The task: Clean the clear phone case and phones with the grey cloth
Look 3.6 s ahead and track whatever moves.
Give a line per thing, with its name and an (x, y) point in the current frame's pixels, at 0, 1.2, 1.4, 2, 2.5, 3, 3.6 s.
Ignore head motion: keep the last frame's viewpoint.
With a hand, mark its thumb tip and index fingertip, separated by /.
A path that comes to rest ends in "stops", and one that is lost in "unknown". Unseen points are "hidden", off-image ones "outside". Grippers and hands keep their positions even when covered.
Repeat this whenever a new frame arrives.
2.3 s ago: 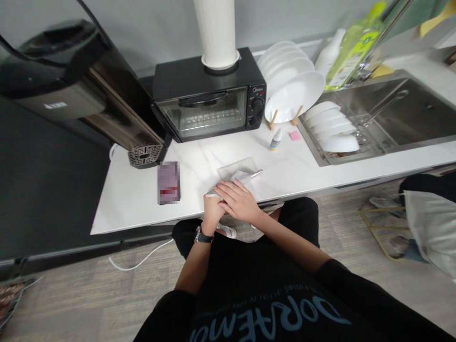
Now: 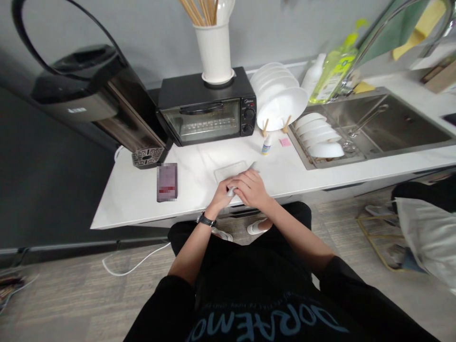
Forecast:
grey cloth: (242, 181) (241, 179) (232, 183) stops
right hand: (234, 190)/(229, 188) (224, 192)/(224, 191) (241, 171)/(235, 182) (242, 173)/(235, 182) (231, 183)/(229, 187) (224, 189)/(226, 190) (221, 186)/(225, 190)

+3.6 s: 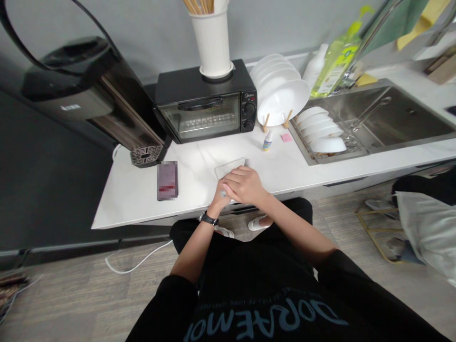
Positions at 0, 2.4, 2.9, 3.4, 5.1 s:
grey cloth: (237, 179) (237, 176) (240, 172) (241, 173) (246, 172)
right hand: (223, 184)/(226, 188) (230, 172)/(230, 181) (219, 187)/(223, 190) (220, 184)/(224, 188) (224, 189)/(233, 190)

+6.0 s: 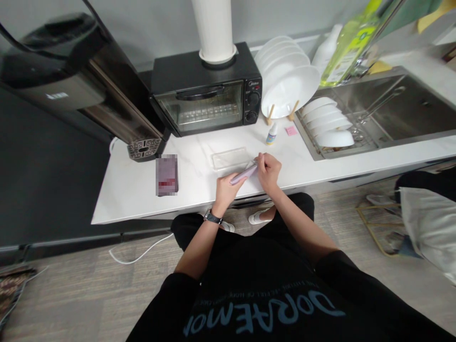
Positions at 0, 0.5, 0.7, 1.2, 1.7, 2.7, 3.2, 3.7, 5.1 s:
lilac smartphone: (244, 175) (240, 178) (242, 177) (242, 177) (238, 184) (237, 181) (242, 177) (235, 181) (239, 177)
grey cloth: (254, 165) (252, 169) (255, 165) (261, 164) (257, 169) (255, 168) (264, 161) (250, 168) (257, 163)
left hand: (247, 177)/(244, 179) (243, 179)/(238, 189) (248, 178)/(246, 182) (247, 179)/(245, 183) (243, 180)/(239, 189) (241, 178)/(237, 188) (246, 179)/(246, 177) (240, 177)/(238, 187) (242, 177)/(243, 178)
right hand: (261, 153)/(255, 164) (233, 185)/(228, 172) (248, 171)/(246, 168) (246, 175)/(247, 169) (231, 189)/(231, 175) (227, 186)/(229, 175) (244, 176)/(243, 162) (228, 195)/(227, 171) (237, 177)/(239, 168)

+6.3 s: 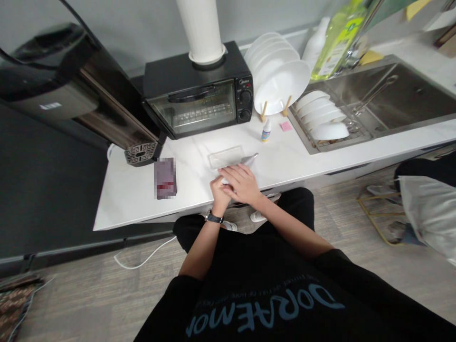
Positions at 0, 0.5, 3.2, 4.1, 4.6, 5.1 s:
lilac smartphone: (229, 180) (231, 175) hidden (238, 170) (243, 174) (241, 177)
grey cloth: (245, 163) (248, 165) (245, 158) (248, 163) (246, 167) (238, 177)
left hand: (233, 178)/(233, 182) (235, 171)/(223, 177) (241, 171)/(243, 175) (248, 174)/(245, 176) stops
right hand: (221, 189)/(217, 172) (244, 166)/(238, 168) (220, 179)/(225, 179) (221, 188)/(229, 187) (254, 153)/(247, 165) (246, 168)/(235, 169)

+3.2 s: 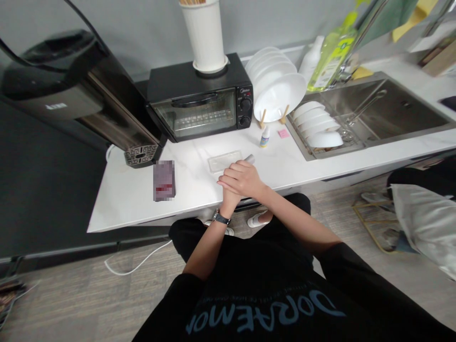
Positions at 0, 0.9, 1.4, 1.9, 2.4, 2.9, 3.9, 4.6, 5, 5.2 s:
lilac smartphone: hidden (238, 174) (242, 178) (241, 181) (242, 178) (261, 174) (257, 173) (251, 176) stops
grey cloth: (245, 162) (248, 167) (246, 171) (237, 180) (240, 168) (280, 162) (245, 177) (260, 172) (248, 178) (262, 169)
left hand: (240, 175)/(242, 179) (247, 178)/(244, 180) (246, 179)/(244, 176) (245, 179)/(243, 178) (247, 181)/(246, 178) (257, 185)/(254, 167) (247, 186)/(241, 159) stops
right hand: (220, 182)/(225, 182) (221, 191)/(228, 190) (254, 157)/(247, 169) (246, 172)/(235, 172) (249, 162)/(251, 175) (296, 150)/(277, 159) (240, 197)/(240, 176) (251, 189)/(256, 168) (244, 194)/(243, 177) (252, 184)/(257, 167)

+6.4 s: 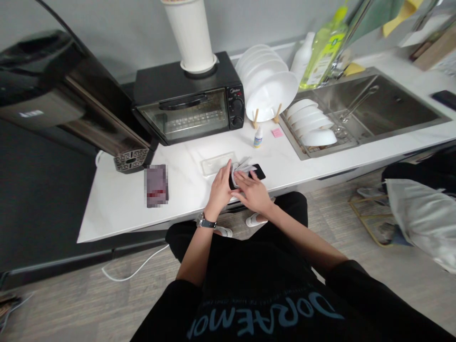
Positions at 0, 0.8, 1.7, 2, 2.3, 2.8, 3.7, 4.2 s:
grey cloth: (243, 171) (253, 171) (237, 178) (253, 167) (240, 178) (243, 177) (238, 178) (265, 165)
right hand: (232, 194)/(232, 179) (252, 190)/(246, 178) (229, 202)/(226, 186) (247, 189)/(244, 176) (237, 202)/(231, 189) (240, 200)/(235, 183) (229, 205)/(226, 186) (244, 190)/(257, 167)

